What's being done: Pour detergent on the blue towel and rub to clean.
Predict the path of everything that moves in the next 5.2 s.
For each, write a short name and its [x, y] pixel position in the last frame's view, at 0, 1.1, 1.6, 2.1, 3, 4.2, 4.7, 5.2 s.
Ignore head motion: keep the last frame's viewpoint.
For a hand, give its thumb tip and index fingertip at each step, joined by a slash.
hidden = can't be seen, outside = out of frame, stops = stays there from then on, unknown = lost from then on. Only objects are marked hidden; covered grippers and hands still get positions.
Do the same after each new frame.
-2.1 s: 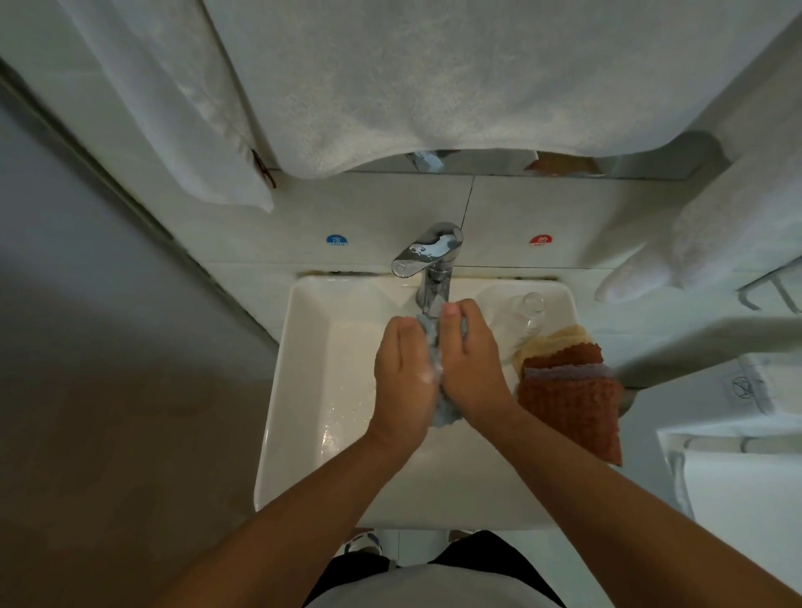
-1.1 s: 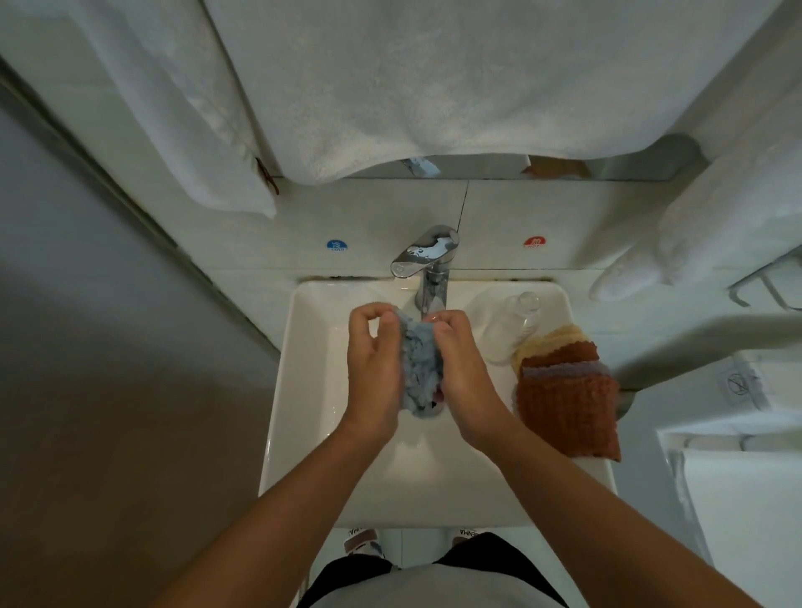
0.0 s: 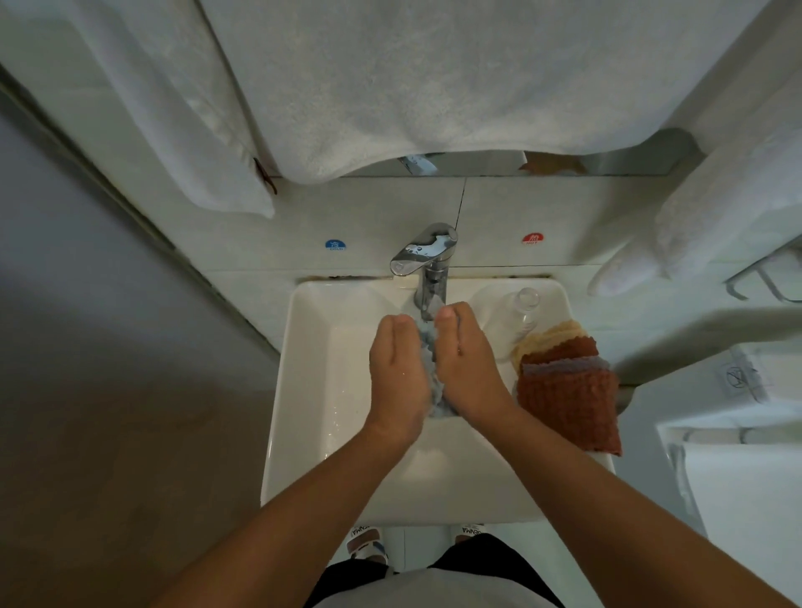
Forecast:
small blue towel: [432, 367] [434, 366] [431, 389] [424, 380] [414, 365] [432, 391] [429, 356] [425, 397]
left hand: [401, 316]/[420, 335] [401, 322]/[421, 337] [406, 315]/[415, 324] [402, 307]/[408, 315] [389, 312]/[398, 313] [416, 341]/[406, 328] [424, 297]/[411, 270] [411, 361]/[411, 373]
right hand: [439, 310]/[430, 324] [430, 317]/[430, 327] [430, 333]/[425, 346] [434, 330]/[420, 345] [421, 336]/[407, 349] [418, 393]/[443, 380] [418, 354]/[436, 350] [433, 399]/[439, 383]

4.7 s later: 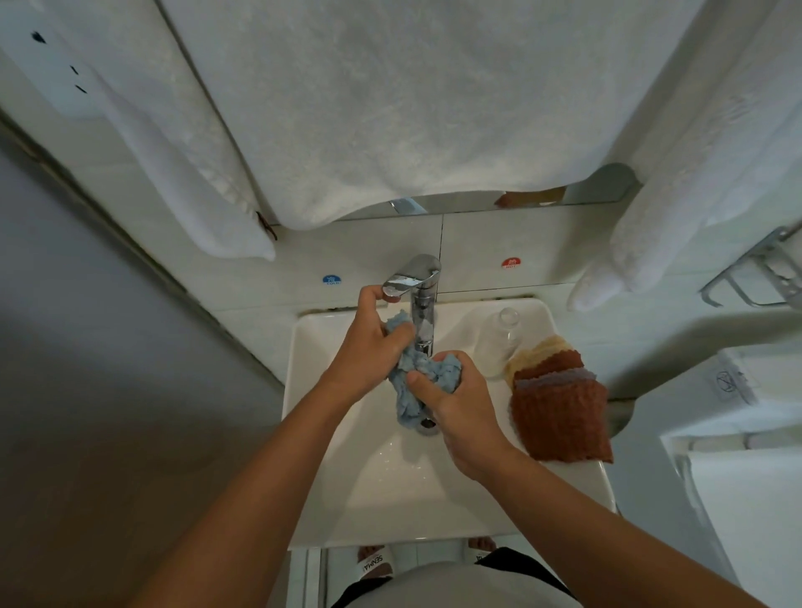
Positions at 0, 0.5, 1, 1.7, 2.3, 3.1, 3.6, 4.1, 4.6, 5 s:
small blue towel: [419, 375] [419, 415] [418, 402] [416, 376] [432, 388] [436, 419] [427, 401] [420, 416] [422, 416] [419, 407]
left hand: [411, 321]/[398, 298] [404, 381]/[406, 393] [406, 373]/[399, 349] [396, 350]/[401, 330] [416, 364]/[425, 375] [418, 371]/[420, 377] [429, 387]/[430, 386] [412, 372]/[418, 390] [415, 383]/[417, 398] [407, 368]/[414, 385]
right hand: [408, 373]/[425, 369] [426, 416]/[432, 401] [420, 398]/[421, 389] [426, 379]/[439, 366] [422, 384]/[426, 387] [428, 367]/[437, 367] [430, 378]/[440, 382] [424, 380]/[422, 388] [418, 384]/[432, 374] [424, 386]/[428, 378]

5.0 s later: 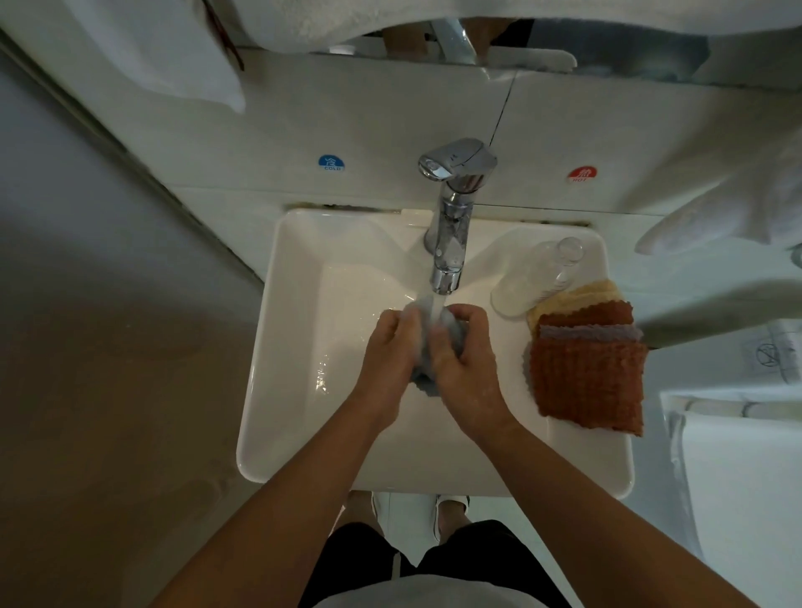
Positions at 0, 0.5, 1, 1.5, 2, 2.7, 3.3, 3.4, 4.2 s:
small blue towel: [429, 347] [436, 347] [422, 345] [429, 348] [426, 343] [426, 370] [442, 343] [442, 342] [438, 328]
left hand: [420, 298]/[425, 319] [433, 310]/[438, 324] [409, 308]/[414, 320] [430, 314]/[429, 327] [422, 301]/[422, 321] [417, 310]/[420, 324] [419, 324]/[424, 333] [428, 319]/[433, 341] [432, 308]/[430, 303]
right hand: [439, 324]/[444, 314] [441, 302]/[442, 314] [427, 334]/[442, 322] [443, 314]/[438, 323] [434, 311]/[431, 329] [429, 329]/[434, 351] [429, 323]/[436, 325] [456, 304]/[452, 311] [440, 305]/[445, 298]

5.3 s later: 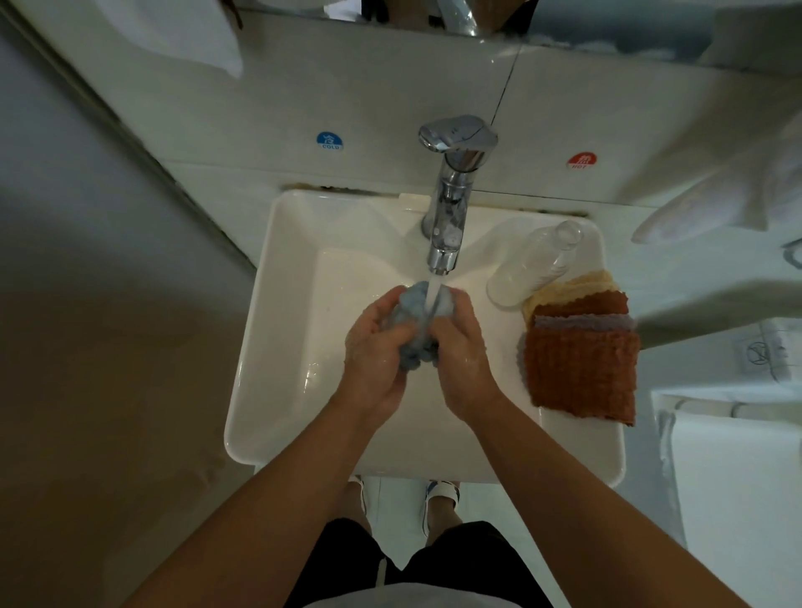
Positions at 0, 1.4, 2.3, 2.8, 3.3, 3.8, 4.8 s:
small blue towel: [419, 323] [420, 336] [442, 340] [418, 314] [436, 330] [420, 317] [411, 322]
left hand: [423, 322]/[421, 297] [397, 305]/[405, 316] [419, 293]/[438, 304] [401, 275]/[405, 283] [421, 296]/[430, 310] [413, 287]/[410, 299] [399, 288]/[413, 300]
right hand: [426, 323]/[424, 297] [444, 310]/[457, 322] [450, 285]/[451, 290] [414, 296]/[424, 300] [443, 283]/[447, 289] [426, 289]/[433, 302] [418, 301]/[416, 319]

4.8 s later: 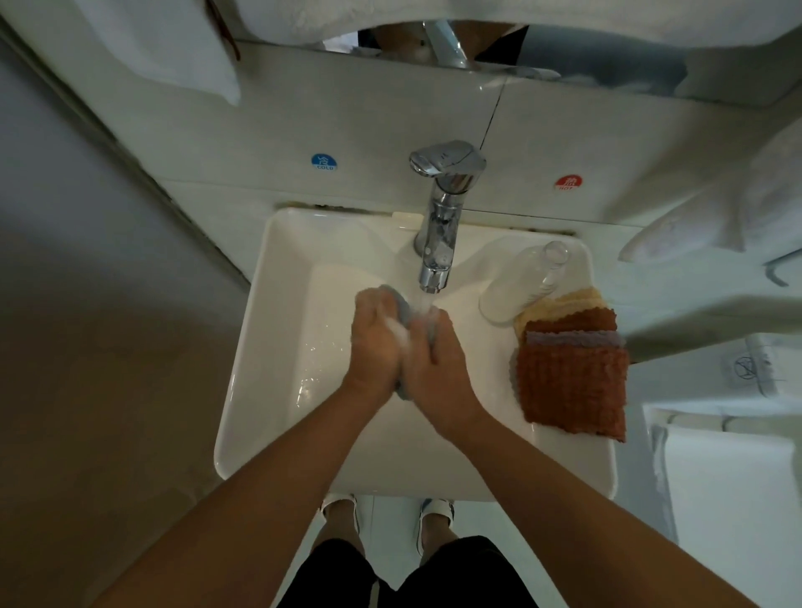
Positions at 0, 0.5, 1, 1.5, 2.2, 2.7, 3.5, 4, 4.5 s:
small blue towel: [403, 338] [435, 353] [413, 337] [424, 370] [413, 364] [456, 355] [432, 341] [414, 368] [434, 364]
left hand: [391, 305]/[406, 316] [416, 324]/[423, 332] [398, 300]/[404, 312] [404, 304]/[414, 320] [389, 310]/[403, 324] [430, 285]/[404, 192] [393, 297]/[415, 294] [402, 347]/[406, 338] [418, 317]/[425, 342]
right hand: [410, 318]/[408, 336] [445, 299]/[438, 311] [404, 314]/[406, 335] [431, 300]/[425, 317] [421, 324]/[415, 344] [463, 341]/[491, 324] [473, 316]/[455, 300] [424, 370]/[401, 344] [425, 333]/[422, 347]

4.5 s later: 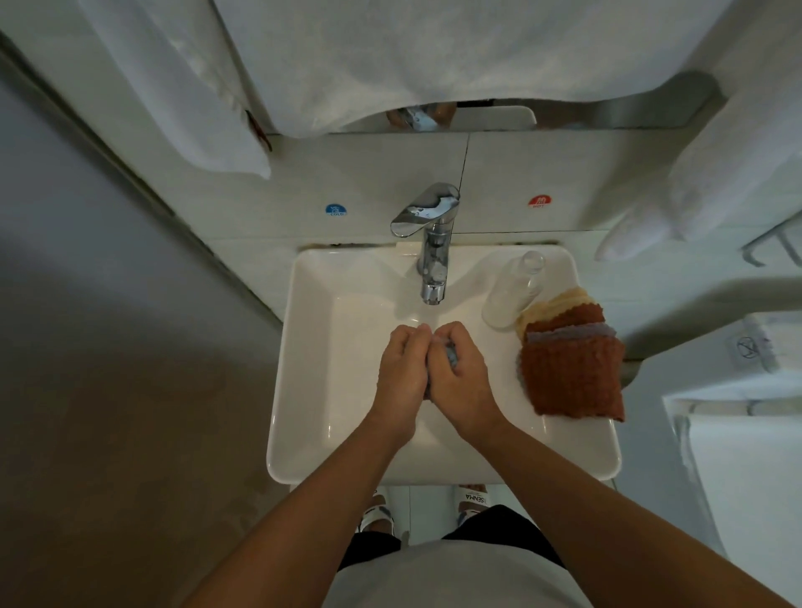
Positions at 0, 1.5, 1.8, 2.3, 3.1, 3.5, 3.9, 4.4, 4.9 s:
small blue towel: [441, 364] [397, 349] hidden hidden [422, 351] hidden hidden hidden hidden
left hand: [424, 326]/[432, 346] [403, 331]/[404, 325] [413, 331]/[420, 352] [414, 320]/[433, 347] [412, 318]/[429, 334] [406, 314]/[428, 350] [416, 301]/[429, 324] [405, 311]/[421, 350] [410, 321]/[421, 349]
right hand: [431, 339]/[430, 350] [423, 327]/[420, 329] [428, 333]/[423, 360] [430, 321]/[430, 354] [423, 313]/[422, 335] [423, 325]/[417, 345] [434, 309]/[423, 328] [420, 323]/[410, 352] [421, 331]/[419, 350]

